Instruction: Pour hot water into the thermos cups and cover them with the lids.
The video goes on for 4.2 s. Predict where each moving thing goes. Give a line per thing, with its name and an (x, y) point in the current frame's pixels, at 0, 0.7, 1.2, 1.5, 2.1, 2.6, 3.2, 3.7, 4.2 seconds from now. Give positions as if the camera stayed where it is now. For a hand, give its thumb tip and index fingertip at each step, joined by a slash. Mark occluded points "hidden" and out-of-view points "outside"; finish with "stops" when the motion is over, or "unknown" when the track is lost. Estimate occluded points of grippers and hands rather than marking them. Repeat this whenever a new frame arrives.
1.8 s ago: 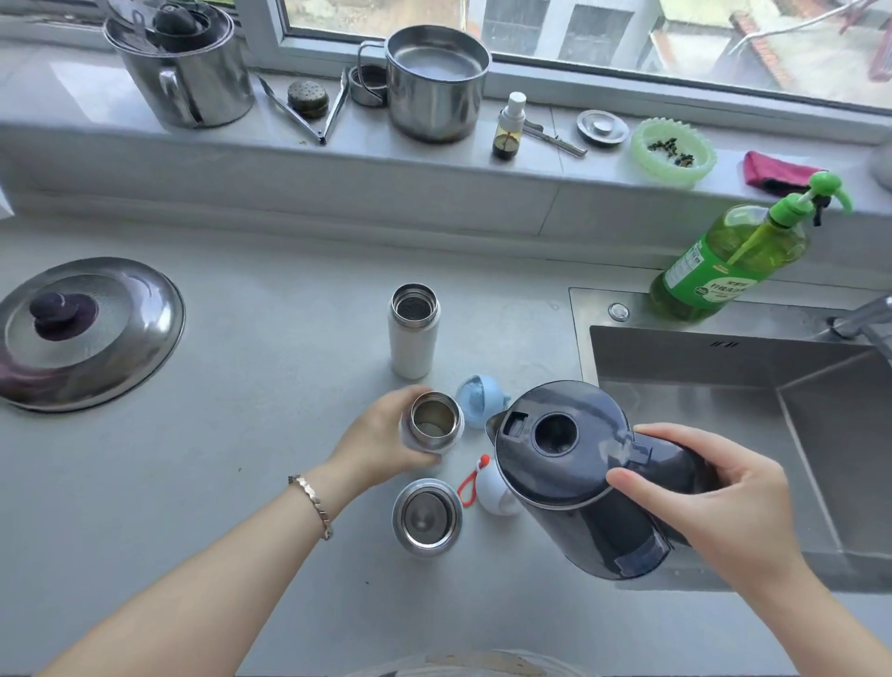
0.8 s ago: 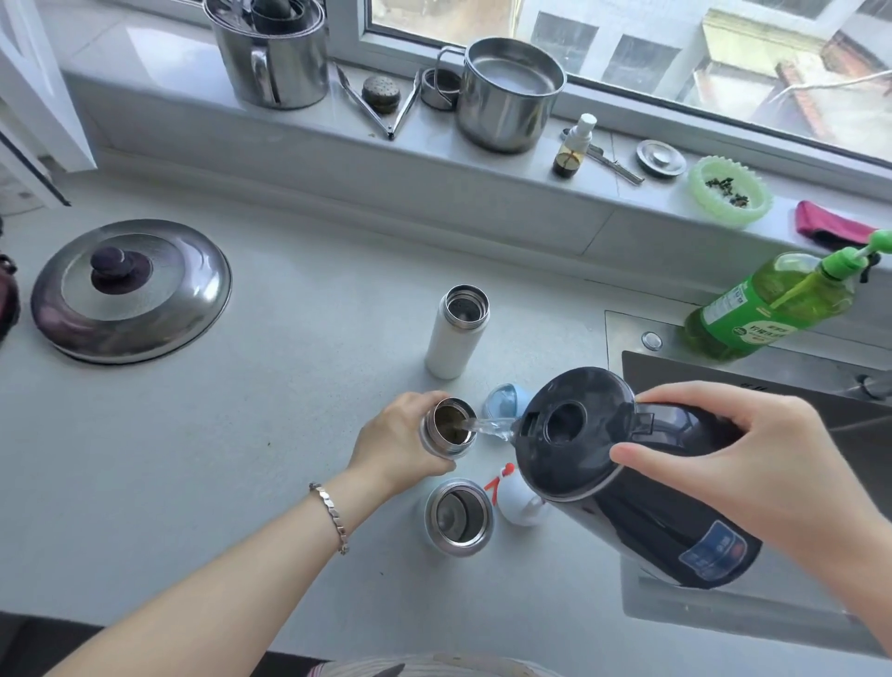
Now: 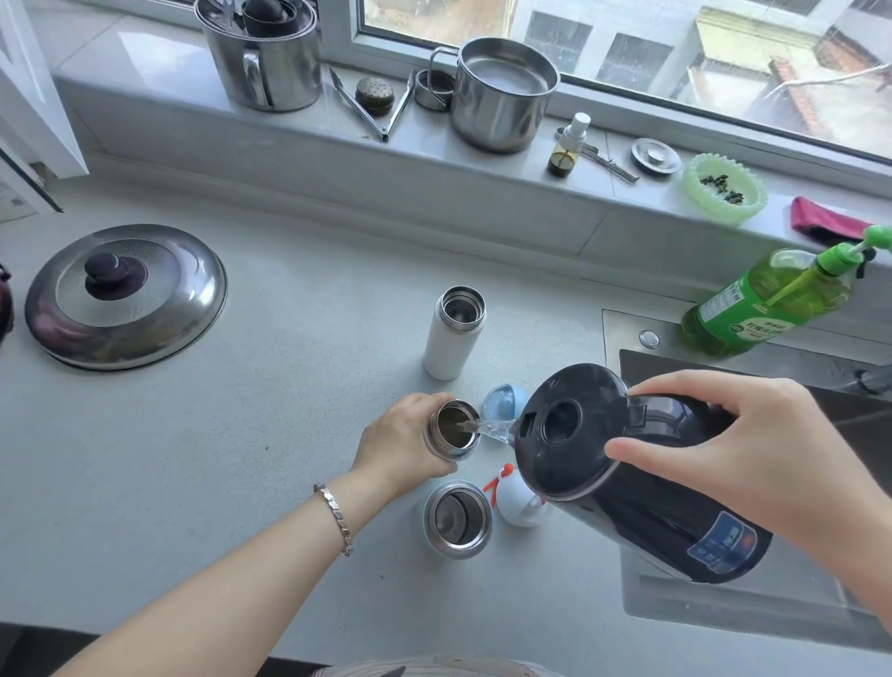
black electric kettle: (630, 477) (638, 481) (639, 478) (631, 480) (585, 453) (625, 482) (632, 511) (657, 515) (669, 510)
white patterned thermos: (450, 430) (451, 430) (451, 431) (453, 432) (441, 397) (383, 356) stops
light blue thermos: (456, 521) (456, 521) (456, 521) (456, 521) (456, 521) (456, 521) (456, 515) (474, 467) (472, 470)
left hand: (455, 462)/(455, 394) (454, 459)/(457, 395) (456, 463)/(456, 396) (457, 463)/(458, 396) (460, 424)/(441, 369) (406, 371)/(364, 322) (484, 563)/(461, 481) (488, 504)/(478, 435) (485, 509)/(477, 438)
right hand: (610, 466)/(619, 415) (609, 460)/(620, 411) (610, 459)/(623, 409) (607, 463)/(619, 418) (608, 456)/(635, 413) (645, 506)/(666, 444) (668, 549)/(664, 470) (668, 519)/(650, 454) (633, 513)/(625, 444)

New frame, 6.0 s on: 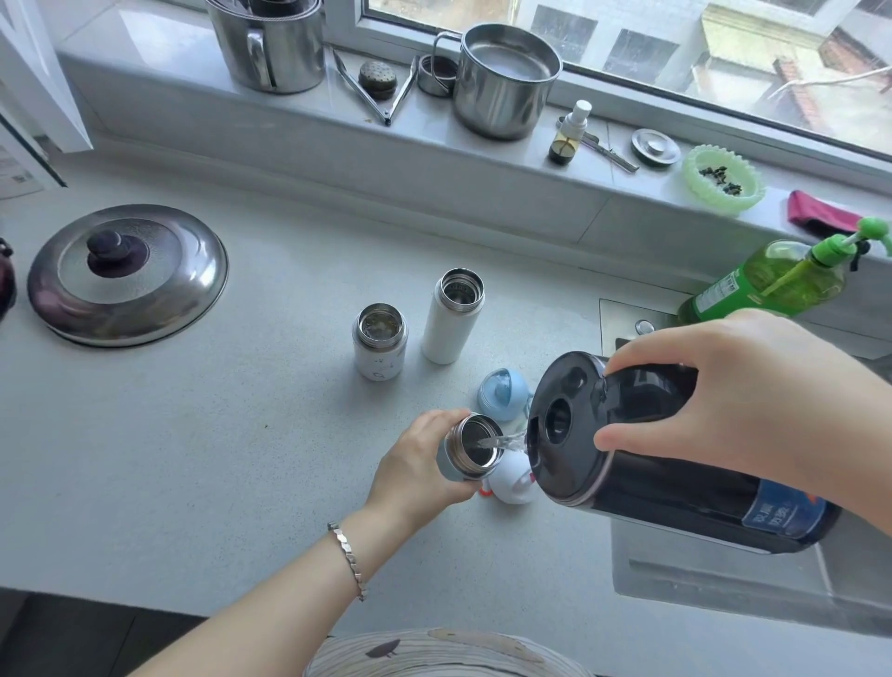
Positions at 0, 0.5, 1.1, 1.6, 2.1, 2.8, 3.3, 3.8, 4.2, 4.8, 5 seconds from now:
black electric kettle: hidden hidden hidden (635, 475) (629, 471) (622, 435) (552, 247) (428, 222) (431, 232) stops
light blue thermos: hidden hidden hidden (478, 451) (476, 450) (434, 399) (437, 396) (430, 387) (427, 388) (428, 392) (453, 395)
light blue domed lid: (503, 394) (503, 394) (503, 394) (503, 394) (503, 394) (503, 394) (503, 394) (503, 394) (503, 394) (566, 372) (593, 382)

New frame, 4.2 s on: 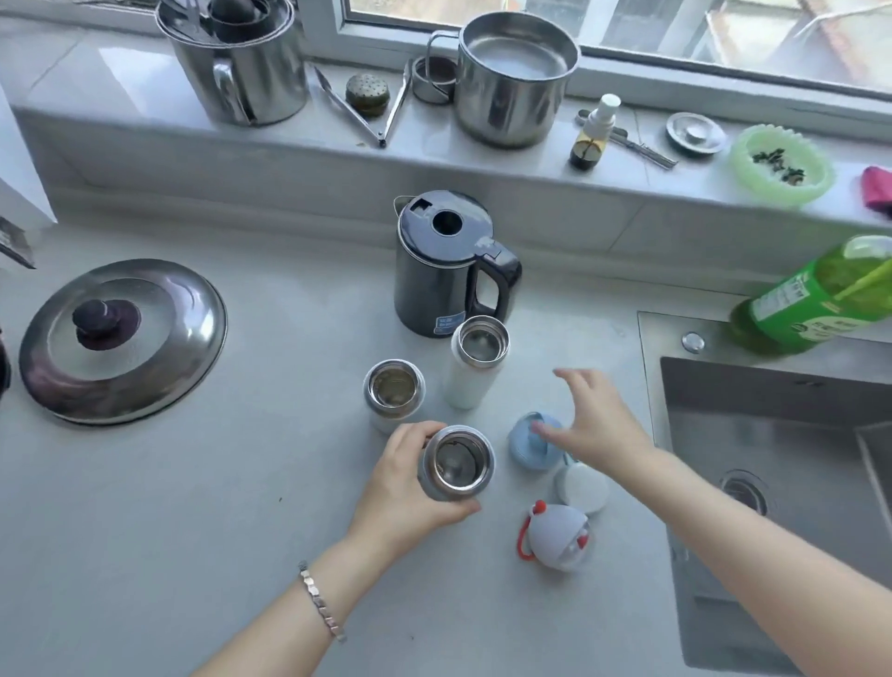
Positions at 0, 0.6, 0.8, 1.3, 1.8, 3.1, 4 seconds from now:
light blue thermos: (456, 463) (457, 464) (486, 474) (530, 572) (529, 567) (524, 577) (542, 578)
light blue domed lid: (537, 441) (624, 452) (669, 487) (608, 568) (613, 564) (608, 595) (619, 563)
left hand: (479, 506)/(458, 436) (491, 505)/(461, 437) (519, 525)/(492, 445) (579, 649)/(576, 535) (595, 644)/(571, 530) (570, 646)/(561, 533) (615, 654)/(551, 514)
right hand: (533, 421)/(554, 368) (582, 466)/(628, 417) (635, 515)/(657, 442) (588, 637)/(583, 505) (573, 604)/(580, 491) (566, 647)/(566, 526) (533, 549)/(579, 491)

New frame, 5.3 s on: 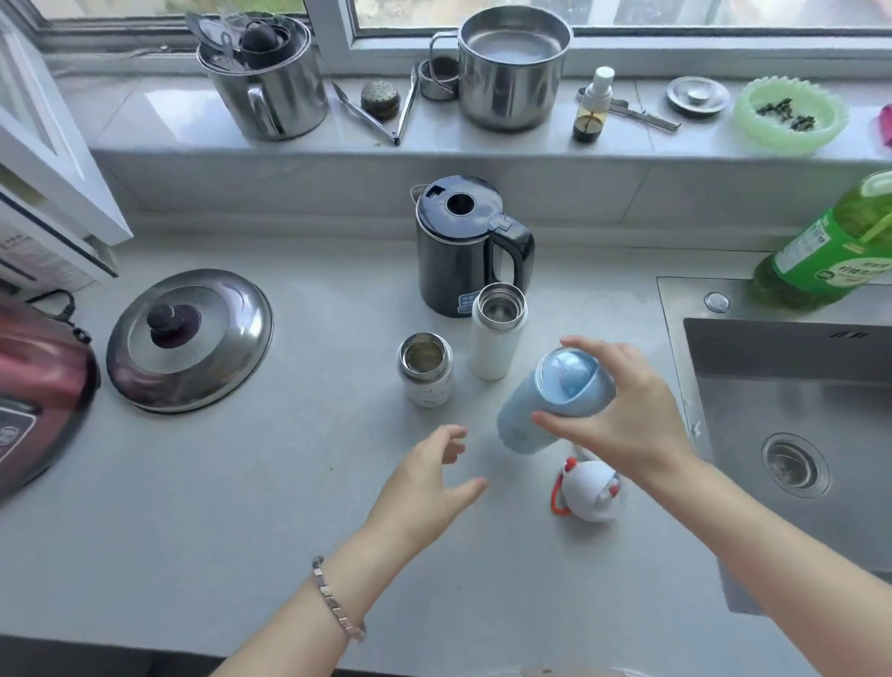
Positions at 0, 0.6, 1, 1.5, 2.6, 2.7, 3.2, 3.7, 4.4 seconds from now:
light blue thermos: (527, 419) (544, 380) stops
tall cream thermos: (496, 331) (496, 331) (496, 331) (497, 330) (475, 477) stops
light blue domed lid: (571, 382) (567, 344) stops
flat white round lid: hidden (590, 434) (590, 431) (662, 445) (507, 455) (508, 462) stops
left hand: (487, 480)/(470, 425) (468, 498)/(469, 483) (478, 453)/(467, 401) (514, 340)/(489, 298) (523, 499)/(505, 438) (522, 502)/(502, 443) (522, 500)/(510, 439) (518, 501)/(506, 437) (528, 503)/(508, 439)
right hand: (532, 419)/(552, 343) (587, 400)/(627, 361) (571, 435)/(603, 419) (636, 458)/(658, 418) (500, 482)/(466, 411) (505, 494)/(462, 427) (468, 507)/(489, 418) (473, 497)/(496, 413) (489, 512)/(496, 443)

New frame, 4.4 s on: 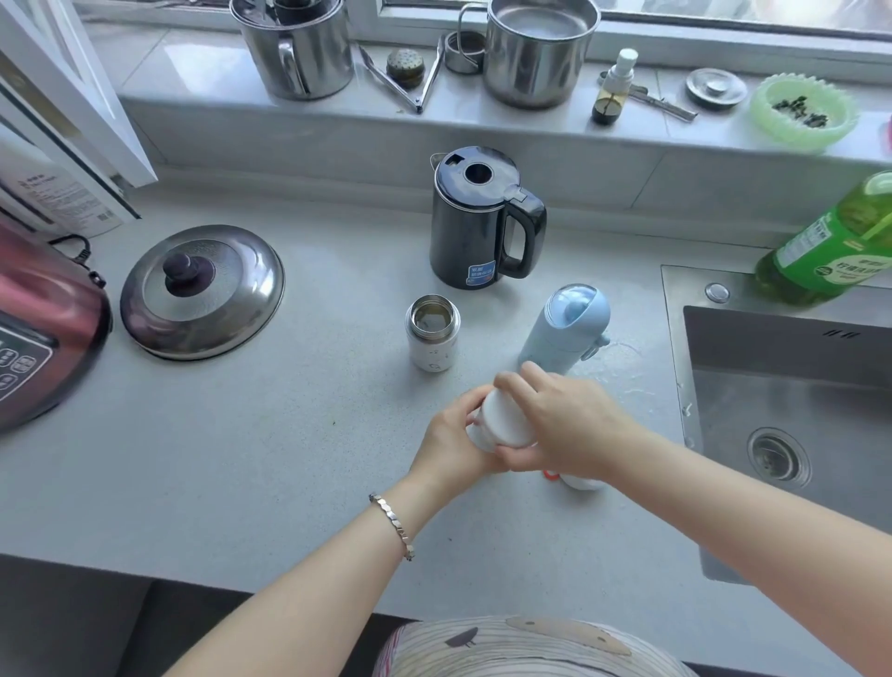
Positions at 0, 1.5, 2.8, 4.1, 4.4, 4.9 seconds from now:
white patterned thermos: (433, 334) (433, 334) (433, 334) (542, 443) (554, 443) (558, 467)
tall cream thermos: (479, 433) (488, 372) (502, 316) stops
flat white round lid: (507, 417) (518, 324) (511, 279) stops
white domed lid with red loop: (580, 480) (580, 480) (574, 460) (598, 431) (607, 431) (605, 444)
left hand: (530, 455)/(516, 394) (502, 408)/(480, 352) (436, 407)/(388, 359) (584, 487)/(573, 403) (597, 491)/(593, 392) (609, 520)/(598, 425)
right hand: (493, 458)/(504, 398) (480, 351)/(488, 293) (563, 458)/(573, 425) (579, 469)/(559, 375) (590, 477)/(572, 381) (574, 453)/(611, 425)

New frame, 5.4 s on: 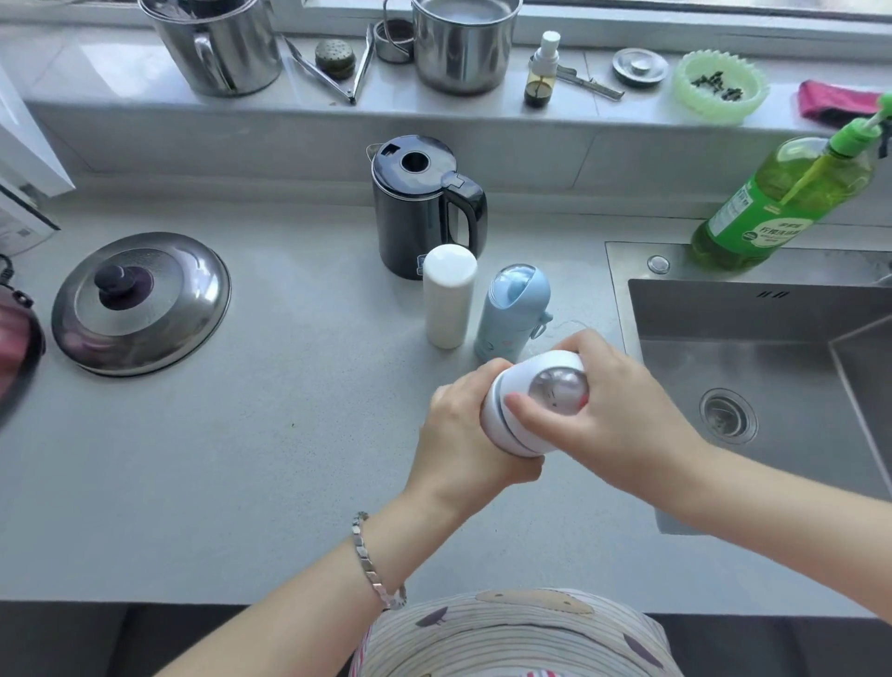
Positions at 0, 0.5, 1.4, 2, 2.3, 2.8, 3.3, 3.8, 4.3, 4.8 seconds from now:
white patterned thermos: (493, 419) (487, 406) (524, 478) (497, 410) (490, 400) (478, 389) (486, 461) (506, 484) (457, 452) (442, 378)
white domed lid with red loop: (546, 394) (535, 387) (583, 486) (541, 391) (530, 386) (526, 368) (530, 360) (546, 393) (501, 409) (444, 337)
left hand: (543, 461)/(528, 388) (534, 450)/(517, 369) (547, 535)/(567, 466) (547, 453)/(540, 366) (542, 445)/(524, 364) (535, 436)/(523, 358) (516, 454)/(528, 411) (550, 493)/(534, 428) (498, 495)/(475, 402) (355, 468)/(351, 451)
right hand: (499, 397)/(540, 363) (492, 407)/(522, 351) (603, 520)/(537, 459) (500, 382)/(535, 356) (503, 416)/(510, 346) (487, 388)/(529, 338) (519, 412)/(508, 318) (512, 409)/(528, 351) (479, 463)/(496, 374) (431, 364)/(465, 308)

